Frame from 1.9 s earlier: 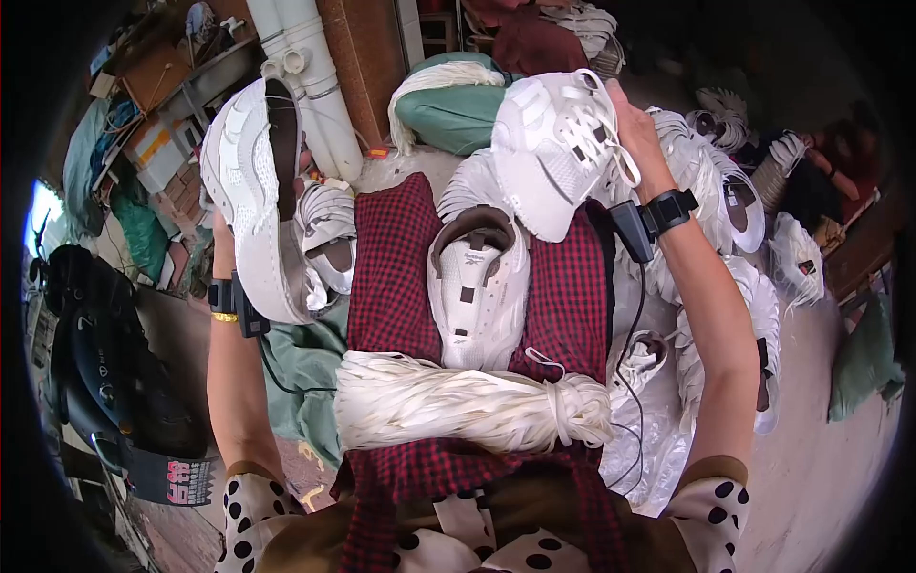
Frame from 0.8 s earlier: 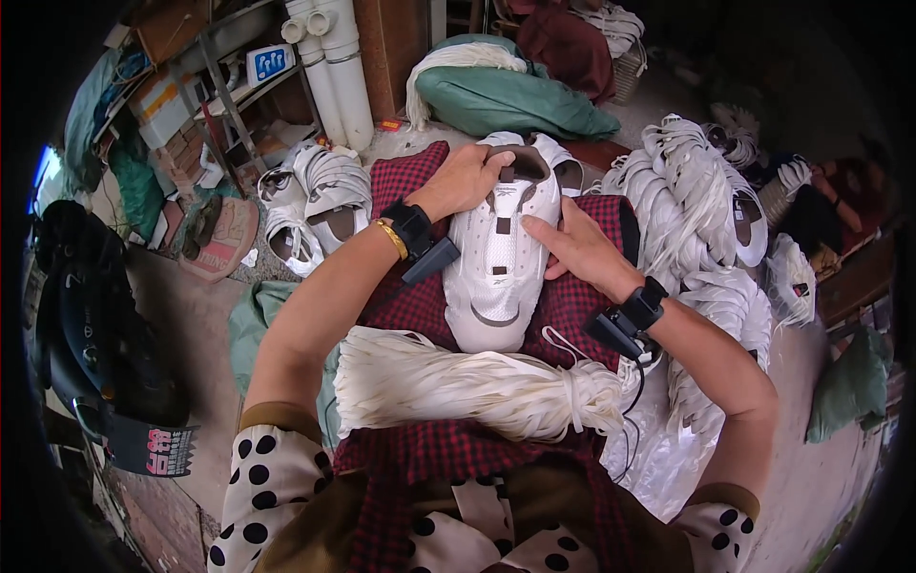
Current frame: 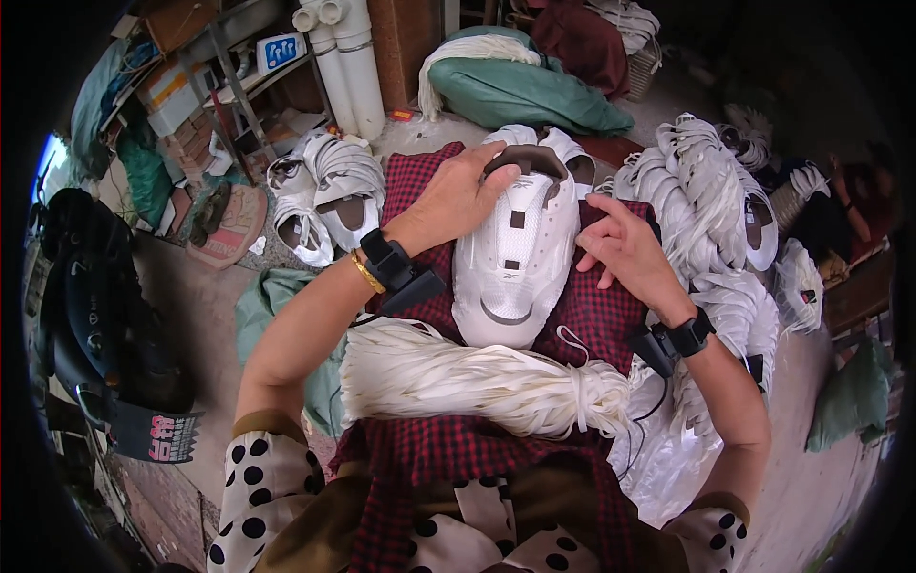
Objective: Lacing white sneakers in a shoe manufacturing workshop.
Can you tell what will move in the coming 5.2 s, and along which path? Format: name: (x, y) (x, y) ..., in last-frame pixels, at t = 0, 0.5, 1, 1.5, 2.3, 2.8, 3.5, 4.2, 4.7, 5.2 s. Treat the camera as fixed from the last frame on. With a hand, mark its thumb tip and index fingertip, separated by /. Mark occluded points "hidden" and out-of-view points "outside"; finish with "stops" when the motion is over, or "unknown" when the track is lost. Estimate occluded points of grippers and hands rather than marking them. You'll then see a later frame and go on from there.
white sneaker upper: (515, 244) (523, 268) (523, 268) (517, 258) (517, 249) (519, 224) stops
left hand: (504, 170)/(496, 144) (369, 353)/(376, 338) (346, 165)/(363, 174) (527, 233)/(515, 150) (525, 233)/(515, 152) (525, 204)/(503, 139) (513, 205)/(493, 137) (469, 154)/(462, 109) (393, 138)/(384, 142) (446, 298)/(440, 295)
right hand: (589, 233)/(590, 202) (588, 395)/(584, 400) (623, 361)/(618, 365) (628, 357)/(622, 359) (610, 354)/(603, 357) (622, 361)/(616, 363) (624, 225)/(620, 203) (668, 221)/(674, 186) (551, 246)/(533, 190) (565, 332)/(560, 319)

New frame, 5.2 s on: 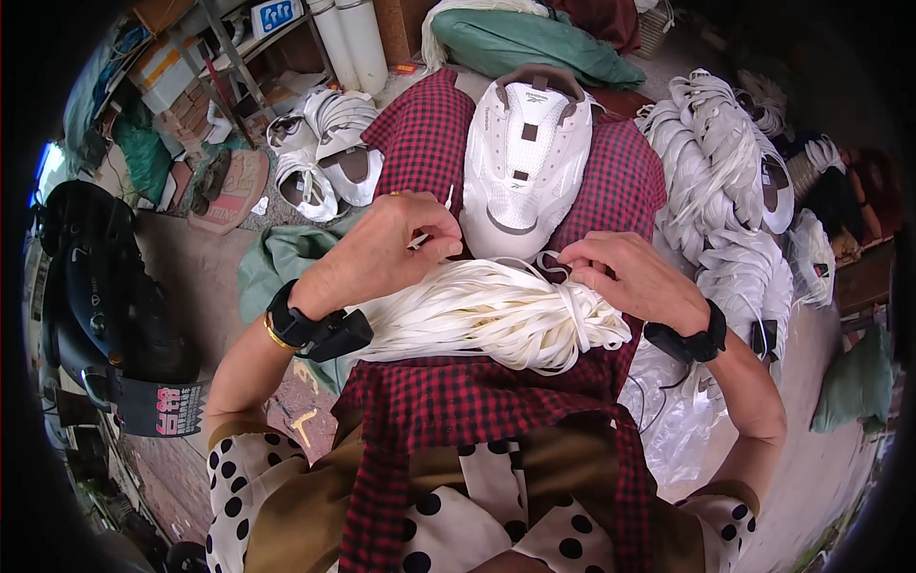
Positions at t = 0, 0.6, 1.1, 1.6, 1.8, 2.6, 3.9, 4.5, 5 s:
bundle of white shoelaces: (484, 312) (484, 312) (519, 291) (589, 254) (550, 295) (547, 307) (510, 307) stops
single white shoelace: (551, 262) (571, 264) (710, 216) (848, 371) (811, 382) (656, 368) (611, 169) (535, 159) (530, 177)
left hand: (453, 235)/(448, 234) (451, 267)/(454, 254) (572, 331)/(588, 242) (664, 261)/(695, 199) (622, 308)/(655, 270) (587, 298)/(604, 278) (475, 97)/(473, 150) (531, 145)/(510, 169) (498, 174)/(493, 177)
right hand: (581, 276)/(575, 262) (609, 296)/(606, 290) (781, 203)/(780, 218) (885, 387)/(886, 378) (781, 309)/(779, 296) (673, 317)/(672, 287) (749, 215)/(740, 201) (544, 148)/(542, 170) (555, 175)/(552, 173)

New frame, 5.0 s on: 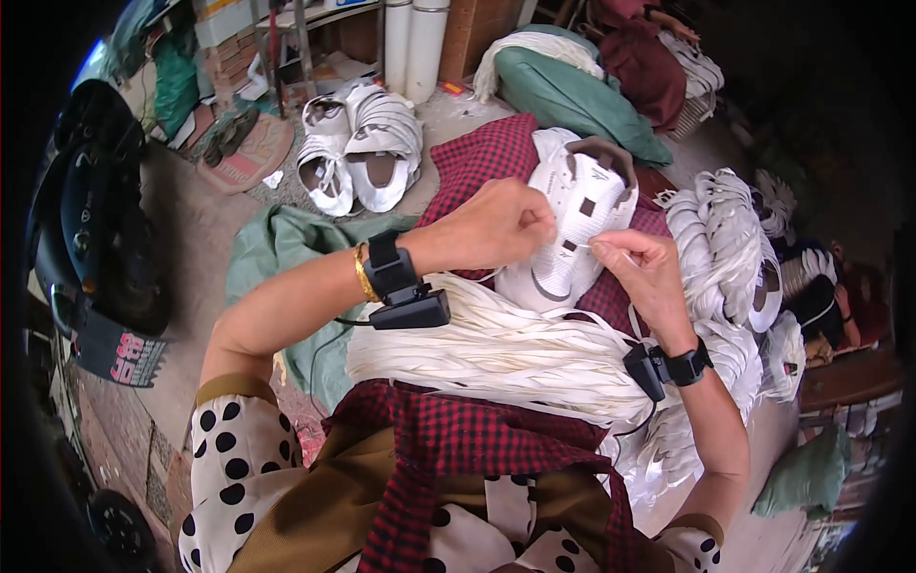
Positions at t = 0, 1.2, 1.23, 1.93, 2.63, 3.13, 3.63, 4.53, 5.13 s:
single white shoelace: (572, 244) (610, 250) (610, 250) (603, 249) (592, 237) (588, 238) (385, 177) (567, 230) (569, 233)
left hand: (547, 234)/(539, 233) (545, 234)/(538, 229) (545, 234)/(538, 229) (547, 234)/(538, 227) (546, 234)/(540, 224) (558, 233)/(555, 229) (109, 146)/(92, 161) (515, 209)/(505, 207) (494, 210)/(523, 184)
right hand: (594, 248)/(591, 245) (595, 248)/(595, 249) (594, 248)/(594, 248) (597, 251)/(595, 243) (585, 242)/(589, 234) (575, 242)/(571, 237) (593, 260)/(607, 243) (617, 256)/(617, 254) (633, 266)/(629, 251)

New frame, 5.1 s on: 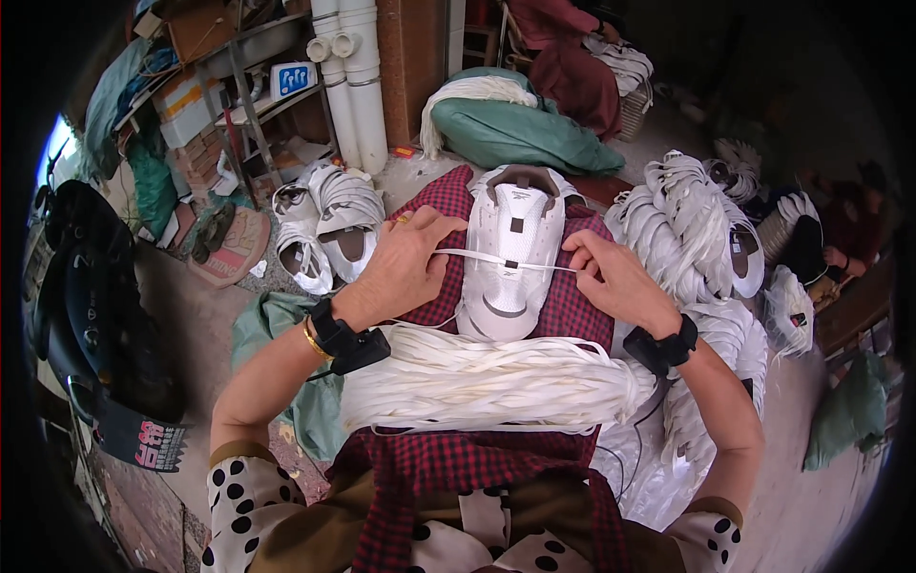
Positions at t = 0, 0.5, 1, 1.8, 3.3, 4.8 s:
left hand: (438, 262)/(456, 231) (470, 269)/(468, 254) (440, 262)/(429, 248) (348, 238)/(342, 235) (463, 226)/(472, 220) (493, 259)/(493, 243)
right hand: (580, 276)/(574, 263) (559, 283)/(562, 275) (613, 281)/(614, 292) (617, 285)/(623, 280) (544, 245)/(548, 242) (537, 275)/(541, 266)

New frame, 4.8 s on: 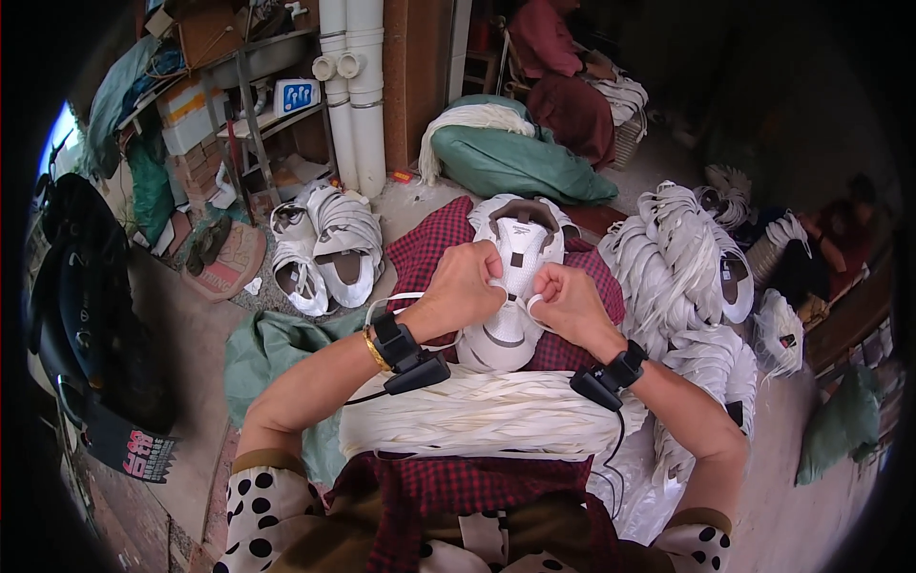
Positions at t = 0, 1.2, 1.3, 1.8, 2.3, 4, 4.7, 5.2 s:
single white shoelace: (515, 299) (509, 298) (501, 299) (510, 290) (519, 289) (500, 209) (536, 197) (530, 204)
left hand: (494, 289)/(494, 273) (487, 285)/(474, 276) (485, 287)/(469, 279) (502, 271)/(493, 271) (513, 249)/(524, 243) unknown
right hand: (536, 304)/(540, 296) (536, 291)/(523, 288) (528, 291)/(528, 284) (508, 260)/(515, 267) (538, 247)/(526, 251) (539, 327)/(536, 315) (562, 303)/(559, 288) (518, 199)/(520, 223)

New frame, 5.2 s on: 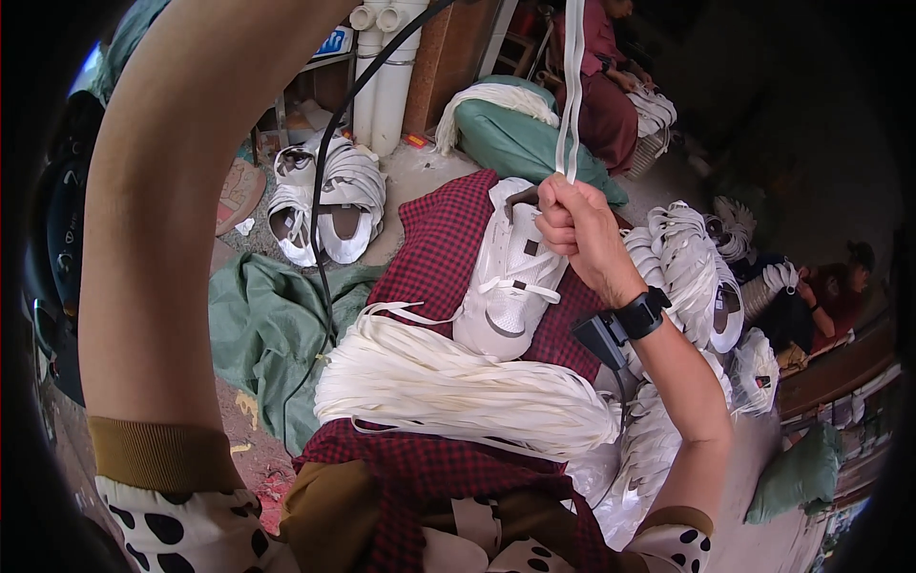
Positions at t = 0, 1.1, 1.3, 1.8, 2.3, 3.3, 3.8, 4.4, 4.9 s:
single white shoelace: (561, 193) (522, 258) (530, 259) (525, 255) (511, 259) (530, 256) (543, 235) (514, 162) (553, 153)
right hand: (545, 185)/(542, 210) (524, 191)/(526, 209) (524, 195)/(523, 210) (523, 196)/(522, 211) (526, 191)/(528, 213) (550, 199)/(547, 218) (560, 183)/(552, 206) (573, 161)/(561, 202) (639, 136)/(625, 171)

